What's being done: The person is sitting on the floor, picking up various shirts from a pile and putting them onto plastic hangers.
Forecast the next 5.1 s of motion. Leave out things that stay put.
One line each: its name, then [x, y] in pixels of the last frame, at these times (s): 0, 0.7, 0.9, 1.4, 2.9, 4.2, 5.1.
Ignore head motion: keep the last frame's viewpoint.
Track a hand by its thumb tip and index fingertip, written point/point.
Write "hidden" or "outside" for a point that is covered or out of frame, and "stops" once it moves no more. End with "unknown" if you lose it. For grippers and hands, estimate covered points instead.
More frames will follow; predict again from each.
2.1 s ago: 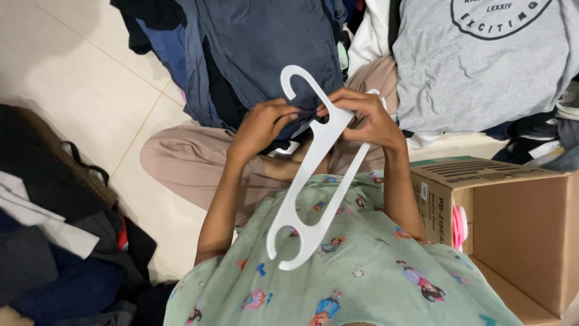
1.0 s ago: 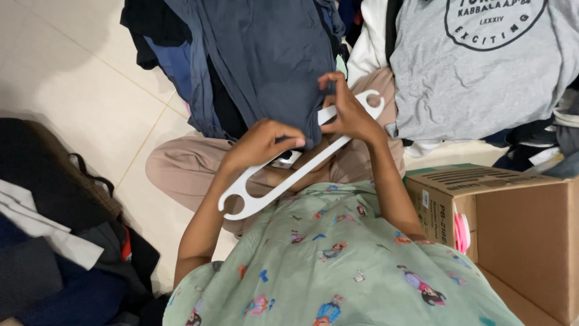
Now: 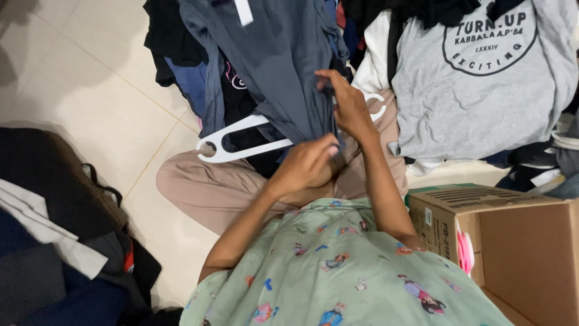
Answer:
white plastic hanger: [276, 136] [262, 137] [305, 149] [315, 147] [308, 157] [307, 149] [325, 142]
slate blue long-sleeve shirt: [280, 68] [278, 84] [285, 83] [287, 85] [282, 85] [286, 103] [275, 118]
left hand: [336, 152]/[334, 144] [315, 159]/[318, 131] [275, 133]/[283, 115] [227, 120]/[236, 105] [287, 130]/[291, 118] [242, 123]/[244, 110] [319, 127]/[321, 113]
right hand: [320, 106]/[317, 73] [324, 116]/[321, 84] [328, 126]/[324, 90] [341, 135]/[338, 98] [330, 140]/[322, 90] [342, 130]/[336, 95] [335, 136]/[332, 98]

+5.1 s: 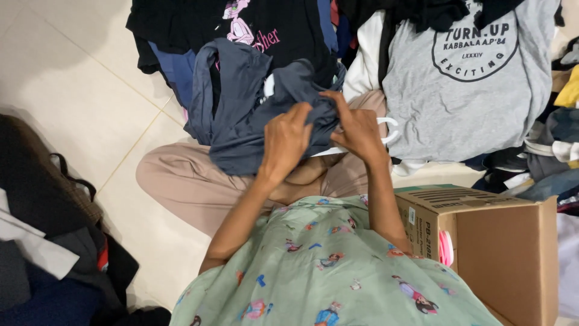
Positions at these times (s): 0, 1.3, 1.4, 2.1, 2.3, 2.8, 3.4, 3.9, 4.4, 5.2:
white plastic hanger: [317, 140] [307, 108] [306, 108] [311, 106] [297, 106] [268, 101] [235, 77] [308, 117] [334, 106] [335, 91]
slate blue long-sleeve shirt: [267, 113] [288, 130] [287, 131] [289, 128] [288, 129] [295, 113] [300, 95] [292, 143] [302, 131] [303, 122]
left hand: [312, 125]/[314, 111] [282, 107]/[295, 109] [283, 115]/[300, 111] [273, 116]/[283, 116] [285, 120]/[287, 115] [273, 104]/[261, 123] [241, 82]/[243, 95] [309, 134]/[298, 133] [260, 119]/[260, 109] [258, 95]/[258, 88]
right hand: [327, 134]/[325, 96] [337, 119]/[343, 110] [335, 121]/[341, 111] [349, 107]/[354, 97] [334, 113]/[338, 103] [385, 89]/[385, 75] [388, 117]/[379, 99] [316, 133]/[313, 127] [341, 110]/[360, 124] [348, 92]/[357, 105]

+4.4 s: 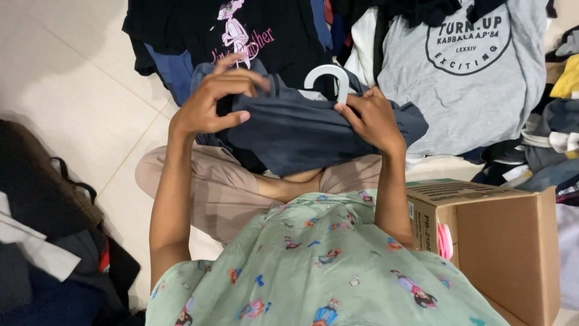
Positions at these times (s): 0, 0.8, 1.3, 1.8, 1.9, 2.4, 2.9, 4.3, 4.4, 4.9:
white plastic hanger: [330, 101] [330, 85] [341, 83] [372, 58] [380, 54] [327, 74] [337, 76] [346, 85] [350, 81] [332, 91]
slate blue long-sleeve shirt: [299, 127] [298, 116] [288, 105] [284, 84] [283, 83] [294, 99] [283, 95] [288, 104] [286, 100] [287, 114]
left hand: [255, 114]/[256, 104] [253, 90]/[252, 82] [237, 77]/[236, 74] [164, 96]/[177, 90] [166, 105]/[178, 100] [266, 61]/[250, 59] [216, 54]/[206, 49] [207, 85]/[218, 84] [207, 87]/[210, 99] [193, 63]/[198, 58]
right hand: [337, 105]/[356, 119] [342, 86]/[352, 98] [366, 79]/[357, 86] [403, 70]/[394, 81] [407, 68]/[397, 79] [356, 77]/[343, 80] [369, 76]/[352, 81] [373, 77]/[359, 84] [382, 73]/[366, 80] [360, 85]/[355, 89]

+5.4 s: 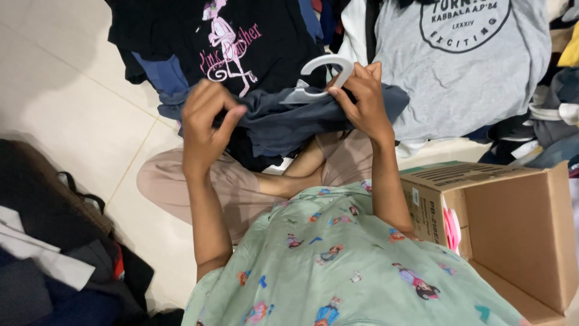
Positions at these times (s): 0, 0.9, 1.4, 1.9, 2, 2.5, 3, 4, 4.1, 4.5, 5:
white plastic hanger: [309, 93] [256, 113] [258, 101] [255, 109] [249, 104] [262, 81] [278, 103] [278, 83] [286, 83] [317, 59] [338, 53]
slate blue long-sleeve shirt: [285, 120] [292, 126] [295, 107] [308, 119] [308, 115] [308, 107] [294, 124] [292, 116] [291, 114] [282, 106] [286, 103]
left hand: [246, 105]/[236, 112] [249, 114]/[239, 121] [240, 105]/[230, 104] [238, 111]/[231, 113] [232, 109]/[228, 113] [243, 91]/[237, 91] [260, 100]/[254, 100] [266, 87]/[256, 89] [271, 87]/[260, 89] [229, 86]/[215, 73] [172, 75]/[175, 74]
right hand: [327, 88]/[330, 93] [348, 96]/[336, 102] [388, 68]/[389, 58] [391, 70]/[395, 73] [397, 70]/[395, 74] [425, 74]/[411, 73] [362, 89]/[356, 104] [357, 63]/[348, 51] [331, 79]/[329, 60] [339, 59]/[342, 59] [359, 51]/[361, 55]

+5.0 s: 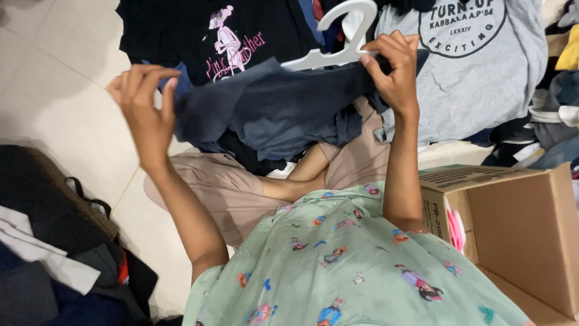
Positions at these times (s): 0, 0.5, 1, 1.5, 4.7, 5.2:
white plastic hanger: [339, 56] [295, 64] [275, 71] [294, 80] hidden hidden
slate blue long-sleeve shirt: [289, 104] [288, 112] [292, 106] [283, 116] [225, 67] [232, 72]
left hand: [180, 77]/[183, 76] [241, 78]/[229, 82] [219, 82]/[218, 83] [218, 89]/[223, 88] [39, 51]/[26, 63] unknown
right hand: [359, 53]/[361, 57] [372, 42]/[364, 35] [425, 34]/[411, 39] [339, 73]/[341, 75] [311, 121]/[308, 89] [310, 129]/[312, 75]

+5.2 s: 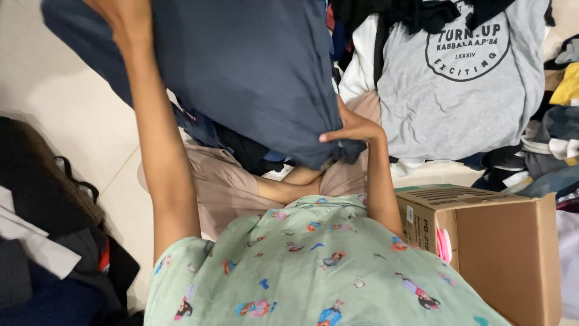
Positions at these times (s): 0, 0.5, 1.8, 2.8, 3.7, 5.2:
slate blue long-sleeve shirt: [244, 72] [258, 65] [287, 27] outside outside outside
right hand: [317, 137]/[325, 85] [349, 95]/[355, 69] outside unknown

